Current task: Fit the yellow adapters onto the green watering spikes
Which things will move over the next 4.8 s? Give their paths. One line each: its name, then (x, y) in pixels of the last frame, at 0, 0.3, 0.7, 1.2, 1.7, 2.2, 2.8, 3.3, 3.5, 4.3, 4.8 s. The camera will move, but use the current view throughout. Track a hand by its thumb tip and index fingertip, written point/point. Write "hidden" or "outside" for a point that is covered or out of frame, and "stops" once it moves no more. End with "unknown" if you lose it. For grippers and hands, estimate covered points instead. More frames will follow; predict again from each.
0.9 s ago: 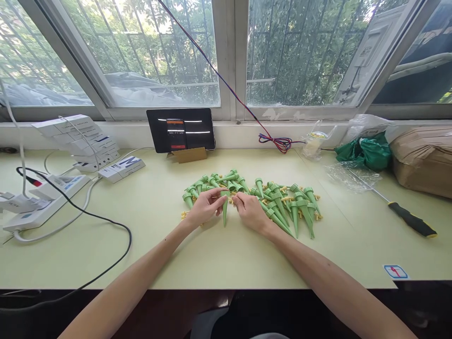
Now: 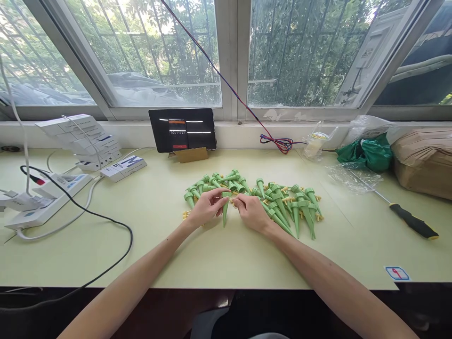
left hand: (230, 199)/(232, 193) (230, 198)/(232, 194) (230, 198)/(233, 194) (231, 199)/(233, 195) (231, 200)/(233, 196) (231, 200)/(232, 196) (231, 201)/(233, 196) (231, 199)/(232, 199) (229, 194)/(230, 197) (228, 195)/(226, 203) (230, 195)/(229, 203)

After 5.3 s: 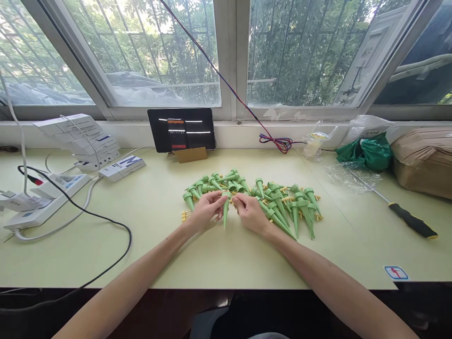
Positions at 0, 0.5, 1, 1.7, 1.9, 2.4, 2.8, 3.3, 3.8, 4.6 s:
green watering spike: (226, 207) (227, 207) (226, 208) (227, 208) (226, 208) (226, 208) (226, 208) (224, 209) (217, 211) (217, 213)
left hand: (229, 196)/(230, 201) (230, 199)/(231, 195) (230, 198)/(231, 198) (230, 200)/(231, 197) (229, 198)/(229, 201) (230, 199)/(229, 199) (230, 197)/(228, 201) (230, 196)/(228, 202) (232, 196)/(231, 210) (234, 198)/(229, 211)
right hand: (234, 198)/(240, 209) (233, 198)/(240, 209) (233, 199)/(240, 210) (233, 199)/(241, 210) (233, 199)/(241, 210) (233, 199)/(241, 210) (233, 199)/(241, 210) (232, 199)/(239, 211) (227, 201)/(232, 215) (225, 203)/(233, 215)

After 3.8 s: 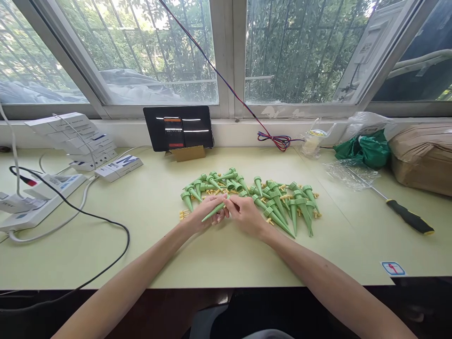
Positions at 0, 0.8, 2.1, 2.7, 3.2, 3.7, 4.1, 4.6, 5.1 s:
green watering spike: (215, 210) (215, 212) (208, 197) (216, 202) (227, 219) stops
yellow adapter: hidden hidden hidden (225, 198) (233, 213) stops
small yellow valve screw: hidden hidden hidden hidden hidden (215, 196) (214, 210) (215, 202) (225, 196)
left hand: (230, 194)/(229, 209) (232, 196)/(227, 210) (218, 187)/(214, 180) (224, 195)/(220, 194) (229, 207)/(219, 214) (219, 194)/(214, 202) (217, 210)/(214, 212) (217, 206)/(213, 209) (224, 194)/(222, 196)
right hand: (226, 200)/(230, 214) (223, 201)/(231, 214) (226, 209)/(226, 213) (234, 198)/(230, 199) (240, 193)/(237, 195) (239, 196)/(235, 197) (238, 197)/(235, 199) (237, 197)/(235, 200) (229, 198)/(227, 192)

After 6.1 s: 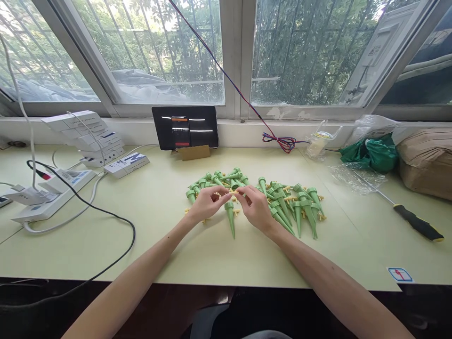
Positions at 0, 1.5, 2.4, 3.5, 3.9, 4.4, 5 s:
green watering spike: (230, 217) (224, 201) (223, 200) (223, 201) stops
yellow adapter: (237, 212) (231, 195) (230, 194) (230, 194) (230, 197) stops
left hand: (232, 195)/(231, 199) (228, 190)/(226, 190) (227, 188)/(225, 188) (228, 188)/(226, 187) (228, 191)/(228, 189) stops
right hand: (237, 194)/(234, 196) (239, 193)/(237, 194) (239, 191)/(238, 194) (236, 195)/(237, 198) (235, 196)/(235, 199) (234, 196)/(236, 199) (235, 195)/(238, 205)

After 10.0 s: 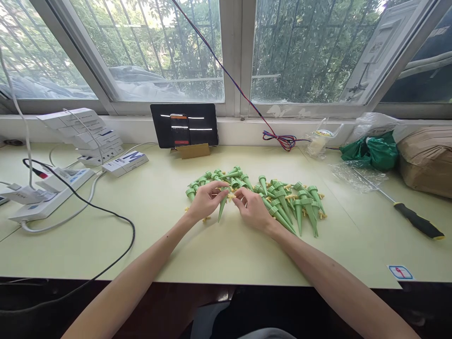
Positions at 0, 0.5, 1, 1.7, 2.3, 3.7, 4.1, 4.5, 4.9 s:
green watering spike: (222, 204) (223, 204) (223, 204) (224, 204) (224, 206) (226, 204) (230, 203) (247, 192) (254, 202)
right hand: (233, 198)/(234, 200) (235, 196)/(235, 201) (235, 196)/(236, 202) (236, 196)/(237, 202) (236, 195)/(238, 203) (235, 191)/(236, 197) (237, 192)/(236, 198) (255, 179)/(249, 184) (265, 180)/(258, 183)

